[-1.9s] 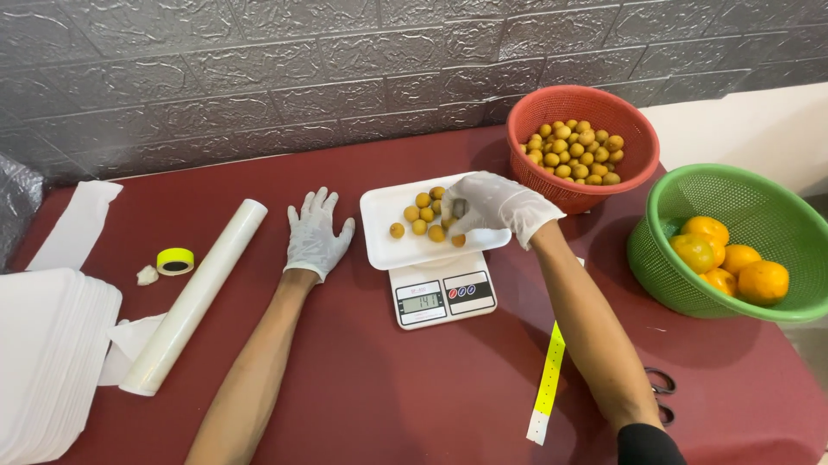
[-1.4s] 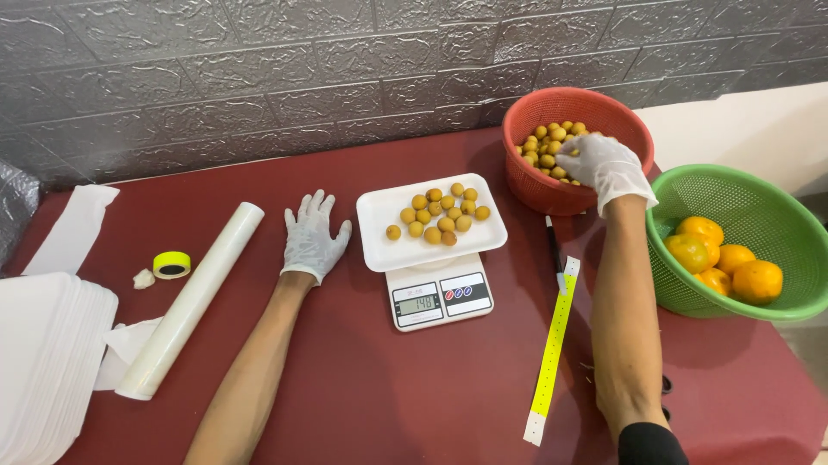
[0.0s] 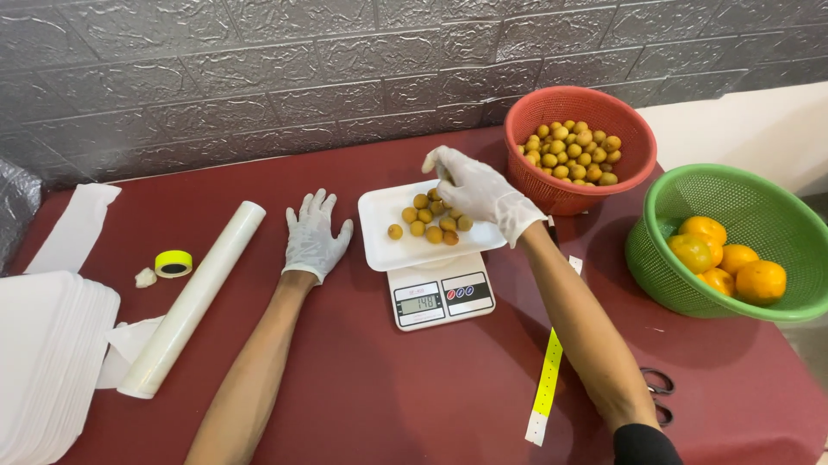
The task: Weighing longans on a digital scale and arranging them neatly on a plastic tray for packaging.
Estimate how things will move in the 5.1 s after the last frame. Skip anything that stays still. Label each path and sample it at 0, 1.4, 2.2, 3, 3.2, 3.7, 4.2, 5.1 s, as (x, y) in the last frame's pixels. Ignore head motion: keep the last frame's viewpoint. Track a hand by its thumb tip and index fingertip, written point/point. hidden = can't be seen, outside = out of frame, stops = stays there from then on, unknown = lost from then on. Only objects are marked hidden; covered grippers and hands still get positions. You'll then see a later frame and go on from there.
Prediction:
yellow longan: (444, 172) (412, 200) stops
yellow longan: hidden hidden (532, 147) (396, 206) stops
right hand: (442, 189)/(430, 172) (541, 150)/(543, 140) (530, 159)/(533, 144) (404, 218)/(405, 207) (413, 194)/(405, 183) (536, 159)/(546, 162) (523, 152)/(557, 138) (486, 161)/(489, 138)

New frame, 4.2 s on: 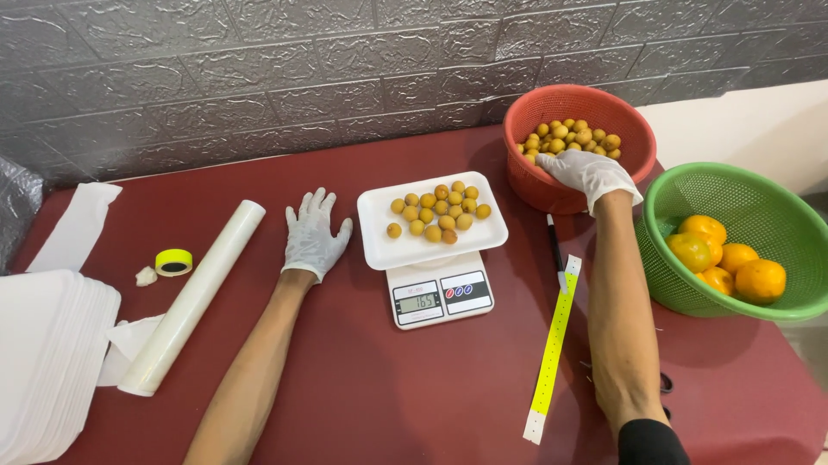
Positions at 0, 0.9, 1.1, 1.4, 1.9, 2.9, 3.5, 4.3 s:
yellow longan: hidden (494, 143) (427, 186) (395, 226) stops
yellow longan: hidden hidden hidden hidden hidden hidden (495, 203) (474, 228)
right hand: (522, 151)/(557, 136) (485, 159)/(488, 137) (426, 199)/(431, 177) (409, 249)/(403, 218) (475, 164)/(476, 153) (549, 171)/(562, 173) (491, 213)/(494, 197) (548, 158)/(554, 151)

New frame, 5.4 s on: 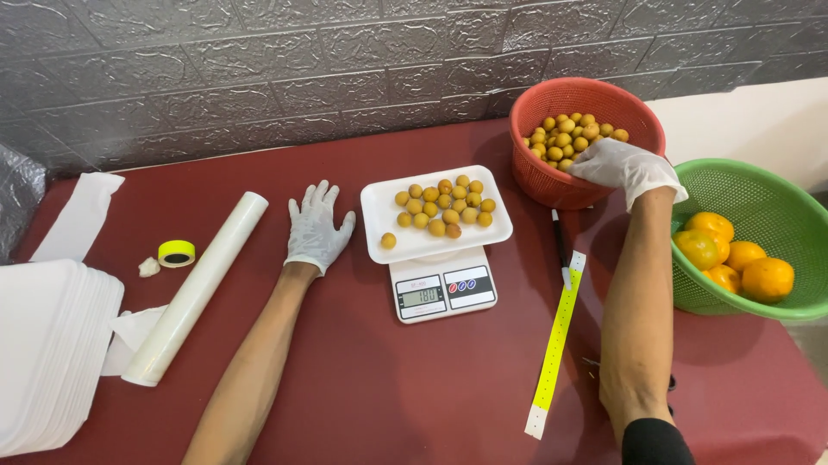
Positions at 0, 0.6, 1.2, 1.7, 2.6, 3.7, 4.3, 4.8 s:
yellow longan: hidden hidden hidden hidden hidden (535, 145) (421, 217) (412, 231)
right hand: (559, 166)/(568, 169) (492, 219)/(484, 202) (516, 155)/(513, 142) (558, 157)/(572, 167) (545, 154)/(569, 167) (523, 164)/(532, 139) (424, 237)/(417, 216) (473, 183)/(472, 166)

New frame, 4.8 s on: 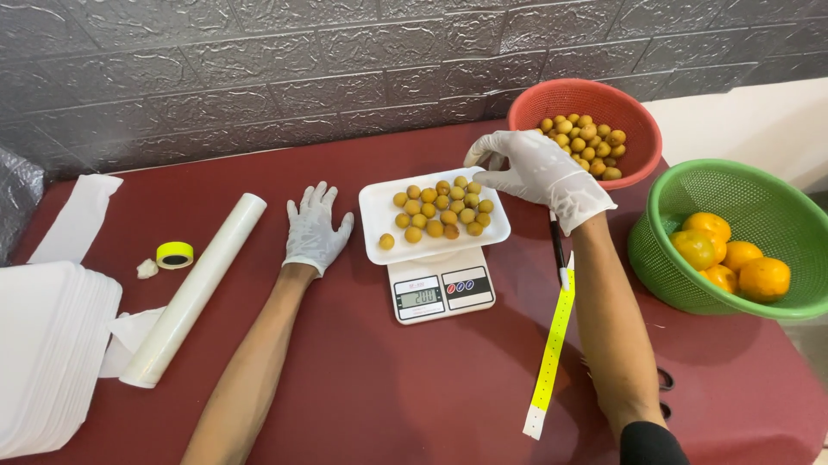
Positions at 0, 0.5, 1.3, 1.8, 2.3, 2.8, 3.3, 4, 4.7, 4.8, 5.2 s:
white foam tray: (435, 214) (435, 214) (435, 214) (434, 213) (430, 211) (395, 199) (352, 183) (354, 191) stops
white digital scale: (439, 276) (439, 276) (439, 276) (439, 276) (439, 276) (439, 276) (439, 276) (439, 276) (456, 240) (465, 230) (467, 226)
left hand: (350, 214)/(334, 191) (350, 214)/(335, 190) (335, 197)/(336, 183) (365, 203)/(370, 200) (366, 205)/(376, 189) (335, 197)/(344, 177) (312, 199)/(318, 187) (317, 205)/(306, 217) (429, 270)/(402, 266) (439, 268)/(416, 242) (464, 296)/(476, 260)
right hand: (472, 185)/(471, 168) (495, 173)/(492, 158) (511, 161)/(507, 151) (510, 163)/(507, 150) (510, 163)/(508, 147) (510, 167)/(509, 149) (505, 171)/(502, 152) (503, 180)/(499, 159) (506, 179)/(505, 158) stops

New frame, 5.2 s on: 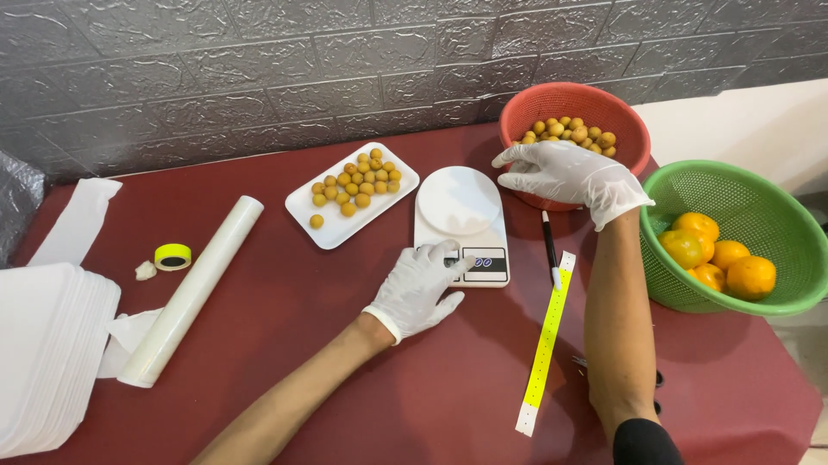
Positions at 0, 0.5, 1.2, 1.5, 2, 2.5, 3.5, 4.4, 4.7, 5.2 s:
white foam tray: (352, 195) (352, 195) (351, 195) (350, 195) (348, 209) (346, 239) (418, 291) stops
white digital scale: (461, 227) (461, 227) (461, 228) (461, 228) (463, 194) (460, 176) (458, 160) stops
left hand: (458, 297)/(470, 262) (459, 302)/(463, 275) (377, 239)/(343, 162) (365, 246)/(317, 173) (346, 260)/(317, 178) (333, 286)/(325, 197) (372, 340)/(391, 248) (388, 328)/(374, 257) (393, 330)/(378, 260) (397, 324)/(382, 258)
right hand: (500, 185)/(499, 165) (497, 189)/(499, 170) (443, 284)/(434, 208) (452, 294)/(408, 223) (445, 252)/(427, 190) (474, 222)/(453, 171) (443, 222)/(445, 201) (459, 273)/(450, 253) (454, 269)/(446, 250) (449, 258)/(441, 244)

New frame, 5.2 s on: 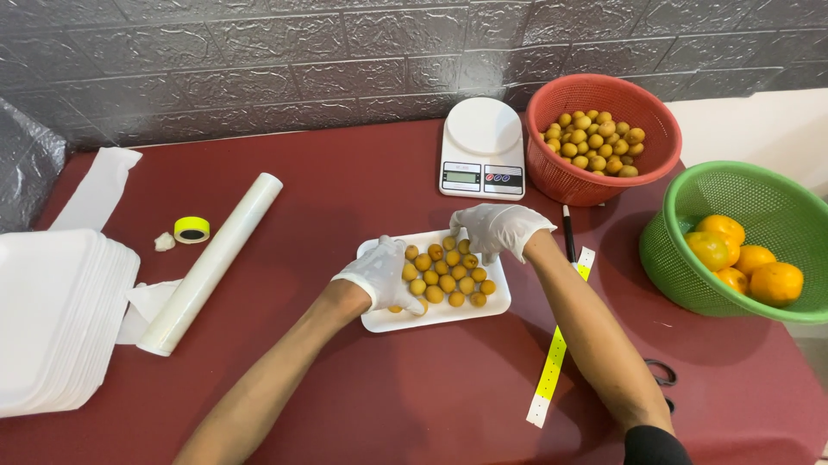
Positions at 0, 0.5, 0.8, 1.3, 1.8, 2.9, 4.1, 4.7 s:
left hand: (413, 311)/(401, 243) (414, 306)/(402, 242) (403, 305)/(392, 241) (403, 306)/(392, 244) (402, 302)/(391, 244) (401, 296)/(391, 243) (401, 288)/(392, 241) (397, 287)/(388, 242)
right hand: (467, 248)/(459, 233) (459, 249)/(440, 239) (473, 237)/(453, 228) (470, 257)/(462, 242) (465, 257)/(458, 237) (466, 246)/(453, 233) (455, 251)/(433, 234) (461, 250)/(452, 238)

